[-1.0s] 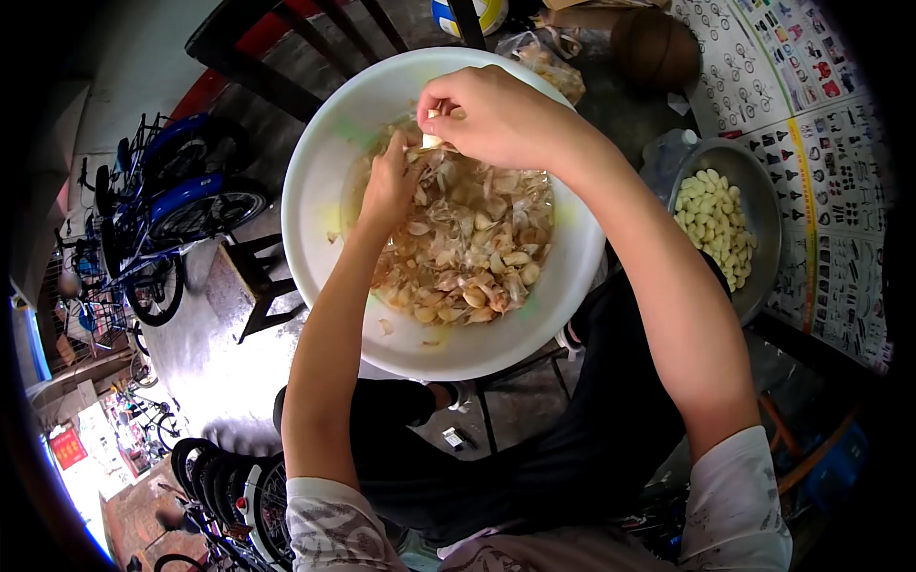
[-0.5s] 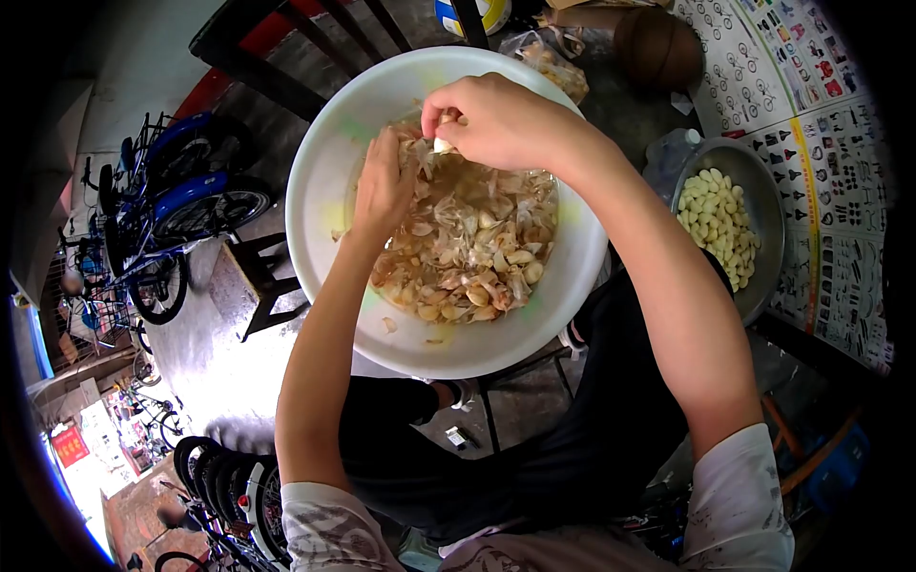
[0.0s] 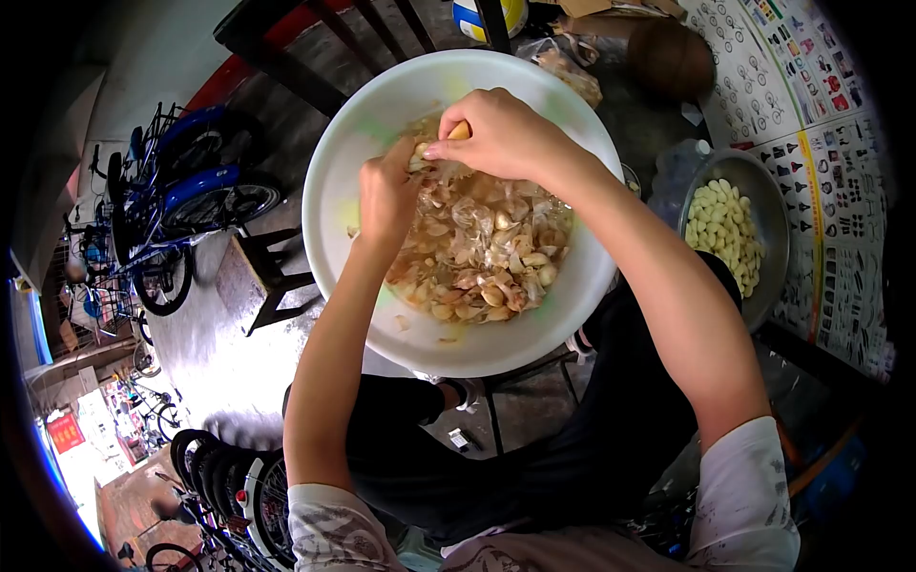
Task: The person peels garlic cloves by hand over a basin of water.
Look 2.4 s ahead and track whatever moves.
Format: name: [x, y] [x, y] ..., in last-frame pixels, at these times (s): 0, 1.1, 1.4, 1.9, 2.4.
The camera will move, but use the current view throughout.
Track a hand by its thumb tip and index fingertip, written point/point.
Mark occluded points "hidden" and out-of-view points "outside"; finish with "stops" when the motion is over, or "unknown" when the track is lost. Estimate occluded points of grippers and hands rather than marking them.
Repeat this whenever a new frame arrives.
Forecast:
peeled garlic clove: [459, 132] [458, 140] [443, 164] [424, 168] [463, 212]
garlic clove with tan skin: [424, 152] [410, 160] [397, 178] [403, 196] hidden
left hand: [419, 160]/[419, 144] [419, 176]/[420, 149] [401, 183]/[407, 172] [399, 194]/[408, 185] [403, 189]/[416, 192]
right hand: [434, 154]/[458, 147] [428, 161]/[440, 164] [421, 180]/[421, 173] [396, 178]/[396, 165] [445, 218]/[443, 210]

